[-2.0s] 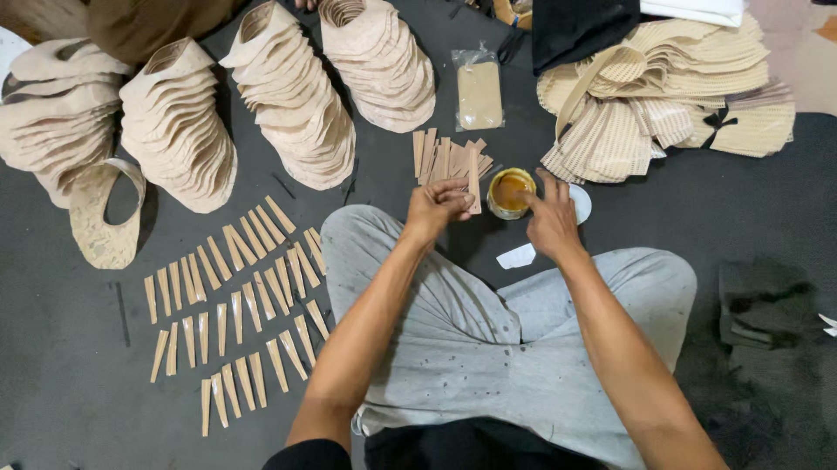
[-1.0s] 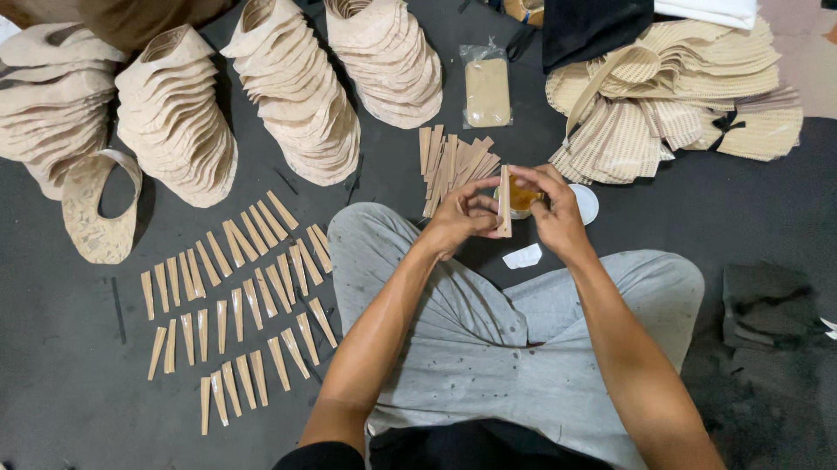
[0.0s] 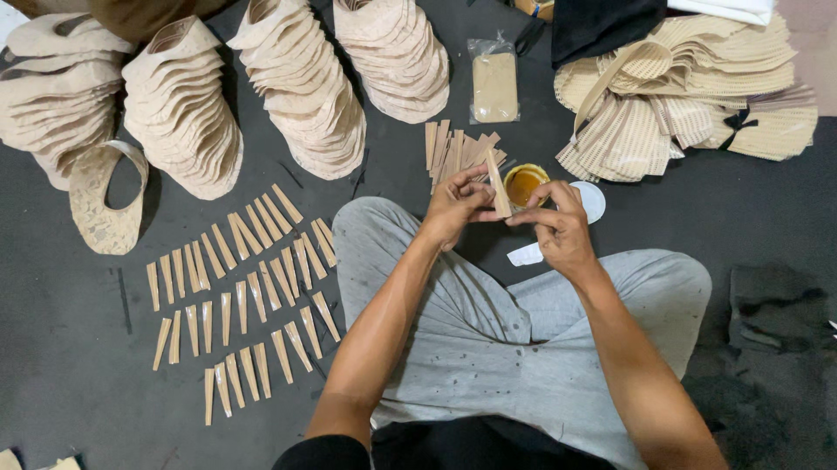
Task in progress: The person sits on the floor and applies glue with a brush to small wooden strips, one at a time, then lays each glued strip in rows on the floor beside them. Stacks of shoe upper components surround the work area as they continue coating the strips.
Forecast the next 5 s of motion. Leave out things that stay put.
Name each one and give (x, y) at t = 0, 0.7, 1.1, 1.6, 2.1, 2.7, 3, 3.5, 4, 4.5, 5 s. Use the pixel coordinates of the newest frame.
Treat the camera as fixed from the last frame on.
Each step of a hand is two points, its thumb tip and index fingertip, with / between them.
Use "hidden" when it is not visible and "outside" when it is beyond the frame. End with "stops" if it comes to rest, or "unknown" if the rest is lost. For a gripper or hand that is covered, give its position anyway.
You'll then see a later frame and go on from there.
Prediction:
tapered wooden strip: (498, 183) (490, 173) (312, 164) (191, 366) (194, 386) stops
tapered wooden strip: hidden hidden hidden hidden hidden hidden hidden (500, 128) (522, 196) (532, 208) (511, 181)
left hand: (489, 194)/(491, 169) (483, 182)/(480, 159) (313, 183)/(310, 172) (187, 362)/(183, 365) (191, 375)/(165, 390) (459, 135)/(466, 123) (491, 131)/(483, 133) (483, 129)/(477, 129) (514, 203)/(513, 192) (507, 202)/(534, 154) (503, 179)/(503, 176)
right hand: (540, 222)/(512, 212) (536, 217)/(507, 207) (574, 220)/(552, 187) (585, 193)/(565, 170) (582, 200)/(560, 176) (567, 203)/(552, 173) (565, 203)/(551, 173) (566, 207)/(553, 176) (553, 198)/(553, 168) (535, 206)/(550, 169) (553, 184)/(546, 153)

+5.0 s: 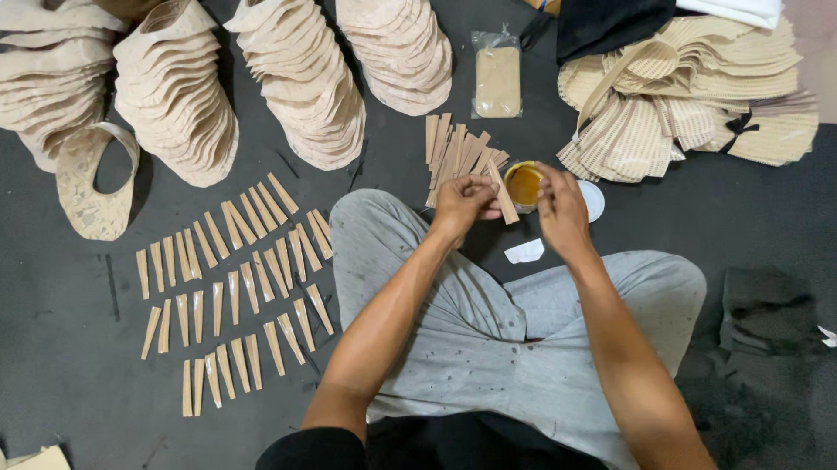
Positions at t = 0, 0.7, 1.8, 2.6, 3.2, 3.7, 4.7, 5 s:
tapered wooden strip: (502, 192) (509, 195) (511, 194) (499, 181) (493, 180) (282, 191) (169, 368) (178, 386)
left hand: (494, 190)/(495, 186) (503, 198)/(505, 176) (504, 197)/(507, 173) (493, 186)/(499, 170) (484, 177)/(486, 164) (275, 201)/(266, 187) (158, 373)/(155, 368) (149, 313)/(145, 288)
right hand: (543, 197)/(537, 167) (558, 207)/(538, 194) (555, 208)/(523, 174) (544, 223)/(510, 208) (543, 227)/(511, 211) (578, 215)/(561, 182) (565, 208)/(552, 181) (568, 209)/(557, 175)

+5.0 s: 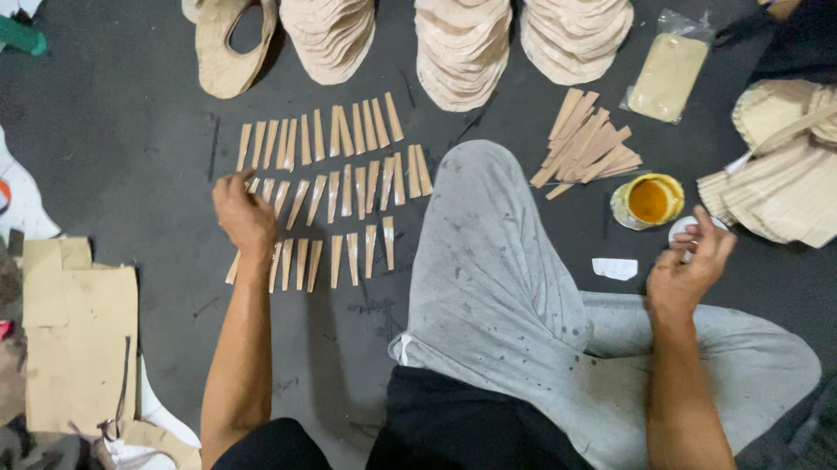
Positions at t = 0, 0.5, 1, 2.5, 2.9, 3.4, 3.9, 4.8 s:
tapered wooden strip: hidden hidden hidden (632, 169) (644, 178) (677, 212) (669, 191) (664, 187)
left hand: (247, 195)/(251, 171) (627, 132)/(635, 124) (613, 166)/(608, 159) (614, 178)/(620, 169) (624, 187)/(632, 177) (640, 223)/(661, 187) (638, 204)/(652, 167) (634, 190)/(645, 167)
right hand: (686, 251)/(694, 211) (685, 253)/(701, 212) (682, 254)/(697, 213) (662, 242)/(645, 212) (680, 252)/(669, 223) (687, 231)/(688, 178) (694, 258)/(673, 219) (684, 250)/(658, 215)

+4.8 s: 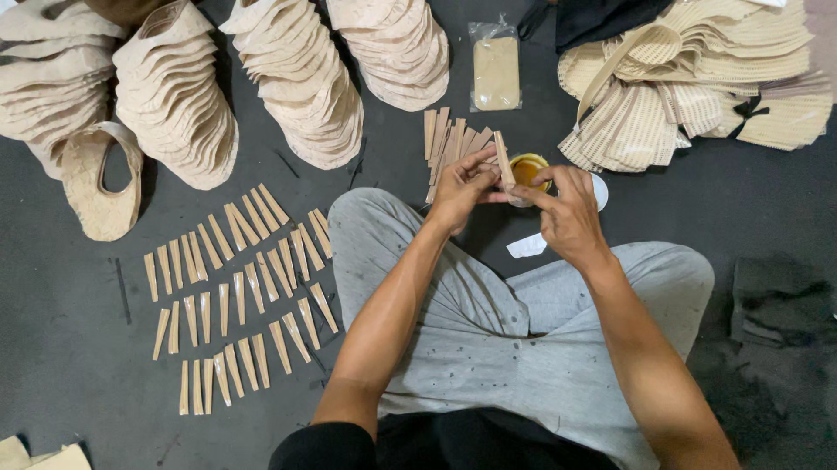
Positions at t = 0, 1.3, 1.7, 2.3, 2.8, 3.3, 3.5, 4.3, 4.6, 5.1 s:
tapered wooden strip: (505, 162) (478, 130) (218, 218) (162, 360) (169, 370) (176, 380) stops
left hand: (495, 171)/(498, 148) (464, 137)/(465, 119) (223, 228)/(216, 219) (158, 360)/(158, 359) (160, 365)/(152, 365) (296, 201)/(287, 178) (430, 112)/(432, 91) (452, 145)/(447, 140) (453, 149)/(451, 147) (460, 148)/(453, 149)
right hand: (549, 206)/(512, 186) (577, 202)/(564, 162) (578, 195)/(575, 160) (585, 201)/(579, 162) (587, 199)/(581, 161) (572, 194)/(572, 159) (573, 193)/(572, 157) (572, 196)/(574, 158) stops

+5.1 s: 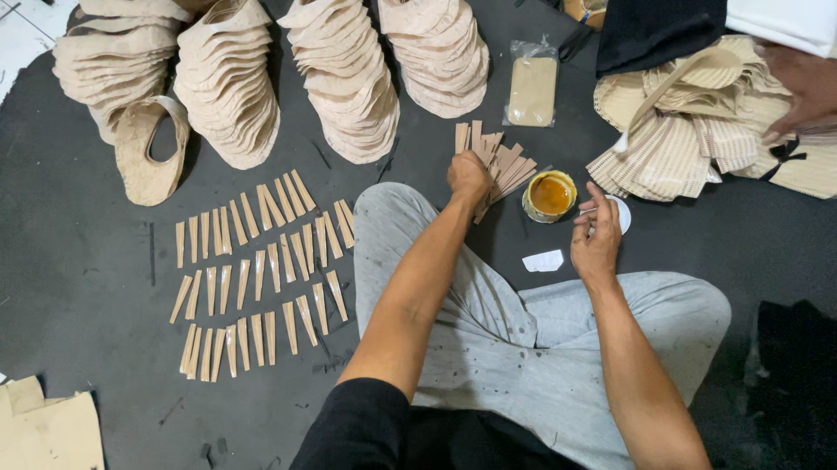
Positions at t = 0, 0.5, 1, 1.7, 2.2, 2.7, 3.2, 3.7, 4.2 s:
tapered wooden strip: hidden hidden hidden (486, 131) (491, 172) (504, 166) (516, 180) (524, 189) (530, 197)
left hand: (484, 160)/(478, 160) (487, 166)/(479, 159) (486, 163)/(480, 160) (494, 140)/(491, 143) (498, 180)/(508, 171) (487, 162)/(509, 170) (510, 180)/(512, 170) (519, 192)/(522, 177) (527, 202)/(533, 175)
right hand: (587, 224)/(588, 184) (583, 222)/(586, 184) (584, 223)/(586, 184) (584, 222)/(587, 183) (580, 228)/(577, 188) (567, 217)/(548, 186) (575, 224)/(559, 205) (564, 210)/(555, 182) (561, 198)/(540, 163)

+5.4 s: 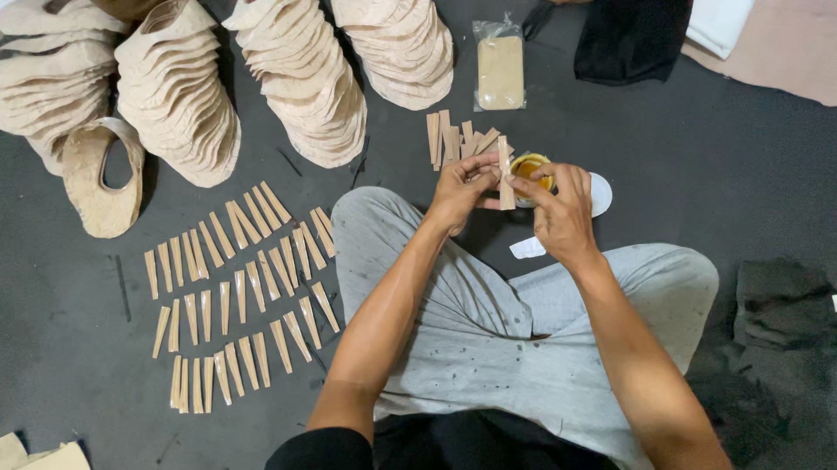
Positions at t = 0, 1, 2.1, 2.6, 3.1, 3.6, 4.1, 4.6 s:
tapered wooden strip: (505, 174) (515, 180) (421, 125) (343, 285) (338, 288) stops
left hand: (496, 173)/(501, 157) (503, 178)/(512, 158) (395, 136)/(394, 116) (330, 290)/(329, 285) (321, 300)/(324, 290) (344, 358)/(339, 343) (377, 385)/(371, 375) (376, 382)/(372, 373)
right hand: (545, 202)/(511, 180) (551, 197)/(518, 180) (578, 224)/(554, 187) (586, 231)/(572, 207) (606, 251)/(593, 223) (643, 271)/(675, 238) (616, 172)/(642, 127) (588, 136)/(605, 88)

